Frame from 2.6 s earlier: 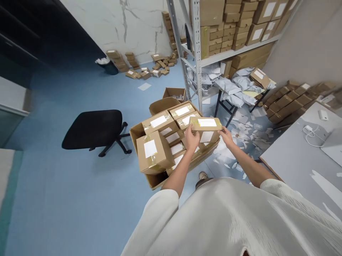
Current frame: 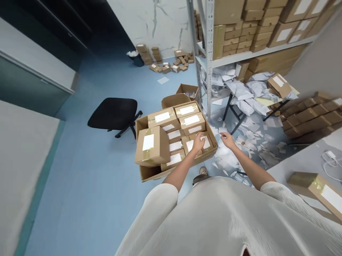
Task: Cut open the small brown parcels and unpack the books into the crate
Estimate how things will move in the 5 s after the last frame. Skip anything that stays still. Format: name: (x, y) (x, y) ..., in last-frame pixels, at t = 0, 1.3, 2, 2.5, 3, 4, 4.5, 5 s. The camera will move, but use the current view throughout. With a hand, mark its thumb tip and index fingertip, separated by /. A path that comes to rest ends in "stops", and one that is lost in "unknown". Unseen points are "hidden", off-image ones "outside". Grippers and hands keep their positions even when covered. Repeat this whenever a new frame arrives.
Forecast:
small brown parcel with white labels: (192, 123) (190, 125) (200, 113) (251, 131) (287, 161) (306, 180) (313, 185) (313, 185)
left hand: (203, 139)/(205, 133) (184, 137)/(180, 129) (188, 119)/(184, 110) (236, 131)/(239, 122) (272, 159)/(279, 153) (287, 176)/(292, 170) (259, 157)/(264, 151) (211, 136)/(214, 130)
right hand: (221, 136)/(218, 134) (198, 128)/(200, 126) (213, 120)/(215, 116) (262, 143)/(265, 138) (297, 175)/(299, 172) (308, 195)/(309, 190) (278, 166)/(276, 161) (228, 136)/(226, 133)

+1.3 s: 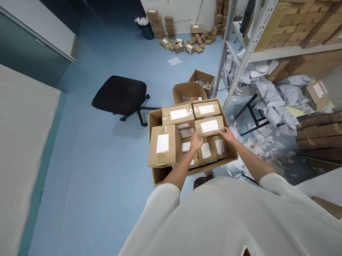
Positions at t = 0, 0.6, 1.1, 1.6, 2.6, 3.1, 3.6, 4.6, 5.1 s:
small brown parcel with white labels: (209, 127) (229, 119) (284, 151) (313, 188) (326, 207) (331, 215) stops
larger brown cardboard box: (165, 146) (165, 146) (165, 146) (165, 146) (165, 146) (165, 146) (165, 146) (169, 143) (174, 141)
left hand: (201, 139)/(198, 129) (215, 125)/(213, 114) (269, 148)/(275, 139) (298, 183)/(307, 178) (306, 201)/(312, 195) (281, 176)/(288, 171) (233, 145)/(237, 139) (163, 151)/(159, 145) (168, 152)/(161, 147)
right hand: (219, 132)/(220, 129) (241, 129)/(243, 123) (294, 166)/(296, 160) (320, 204)/(322, 199) (324, 223)/(325, 218) (300, 188)/(297, 182) (251, 147)/(249, 143) (180, 147)/(177, 144) (182, 148)/(181, 141)

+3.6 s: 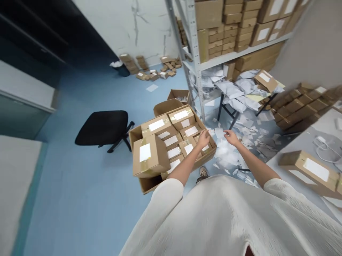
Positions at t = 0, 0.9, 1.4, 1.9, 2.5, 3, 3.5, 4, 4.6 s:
larger brown cardboard box: (150, 156) (145, 154) (151, 152) (164, 150) (223, 134) (280, 155) (290, 155) (314, 170) (325, 179)
left hand: (208, 137)/(210, 131) (145, 162)/(140, 157) (150, 162)/(144, 159) (160, 152)/(154, 150) (217, 141)/(213, 133) (267, 158)/(270, 150) (275, 156)/(280, 150) (293, 171)/(301, 166) (305, 180)/(315, 176)
right hand: (224, 135)/(222, 132) (161, 154)/(158, 152) (163, 154)/(162, 149) unknown

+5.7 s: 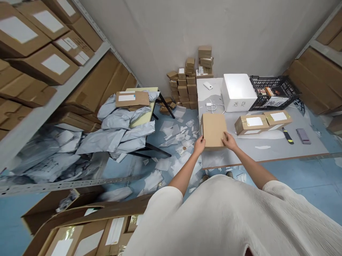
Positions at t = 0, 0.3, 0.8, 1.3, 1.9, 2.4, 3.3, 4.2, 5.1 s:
small brown parcel with white labels: (252, 124) (252, 124) (252, 124) (259, 120) (256, 120) (252, 128) (240, 131) (230, 128) (227, 127)
left hand: (206, 139)/(205, 135) (204, 141)/(203, 135) (219, 137)/(222, 130) (246, 131)/(248, 126) (244, 134)/(242, 127) (242, 133)/(237, 126) (232, 141)/(228, 131) (227, 141)/(223, 132) (269, 130)/(266, 123)
right hand: (222, 139)/(223, 133) (221, 139)/(221, 132) (236, 137)/(234, 133) (255, 128)/(252, 126) (257, 127)/(255, 122) (258, 129)/(256, 127) (240, 145)/(238, 135) (240, 138)/(236, 131) unknown

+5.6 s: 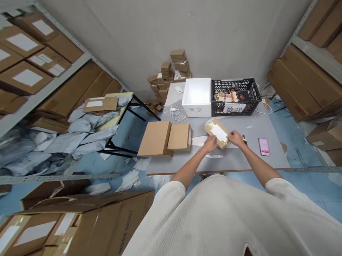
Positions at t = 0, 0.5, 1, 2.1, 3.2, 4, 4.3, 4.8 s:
small brown parcel with white labels: (218, 133) (208, 136) (201, 141) (217, 136) (225, 137) (222, 142) (222, 143) (223, 136)
left hand: (217, 144)/(216, 136) (206, 151)/(205, 136) (195, 156)/(194, 144) (212, 149)/(211, 141) (220, 148)/(208, 144) (212, 139)/(210, 135) (214, 137)/(210, 134) (212, 135)/(206, 132)
right hand: (228, 137)/(229, 135) (209, 142)/(212, 141) (208, 154)/(208, 144) (223, 148)/(224, 139) (233, 133)/(233, 125) (234, 143)/(235, 138) (231, 139)/(234, 134) (235, 135)/(237, 134)

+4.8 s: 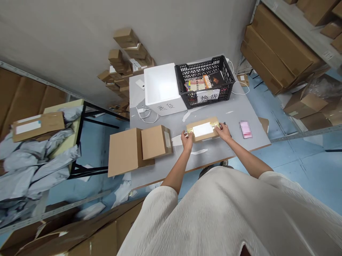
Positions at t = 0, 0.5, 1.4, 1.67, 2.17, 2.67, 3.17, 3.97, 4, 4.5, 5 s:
small brown parcel with white labels: (203, 130) (205, 134) (203, 130) (205, 134) (206, 137) (206, 134) (207, 130) (193, 130) (192, 130) (196, 128) (208, 127)
left hand: (191, 132)/(184, 130) (194, 135)/(191, 133) (193, 135)/(187, 132) (195, 139)/(190, 137) (197, 141)/(190, 135) unknown
right hand: (215, 127)/(217, 124) (216, 130)/(218, 131) (215, 130)/(218, 122) (217, 134)/(219, 129) (219, 135)/(220, 128) (217, 129)/(220, 121) (220, 128)/(220, 127) (205, 129)/(204, 124) (204, 130)/(204, 124) (204, 131)/(206, 122) (218, 126)/(219, 120)

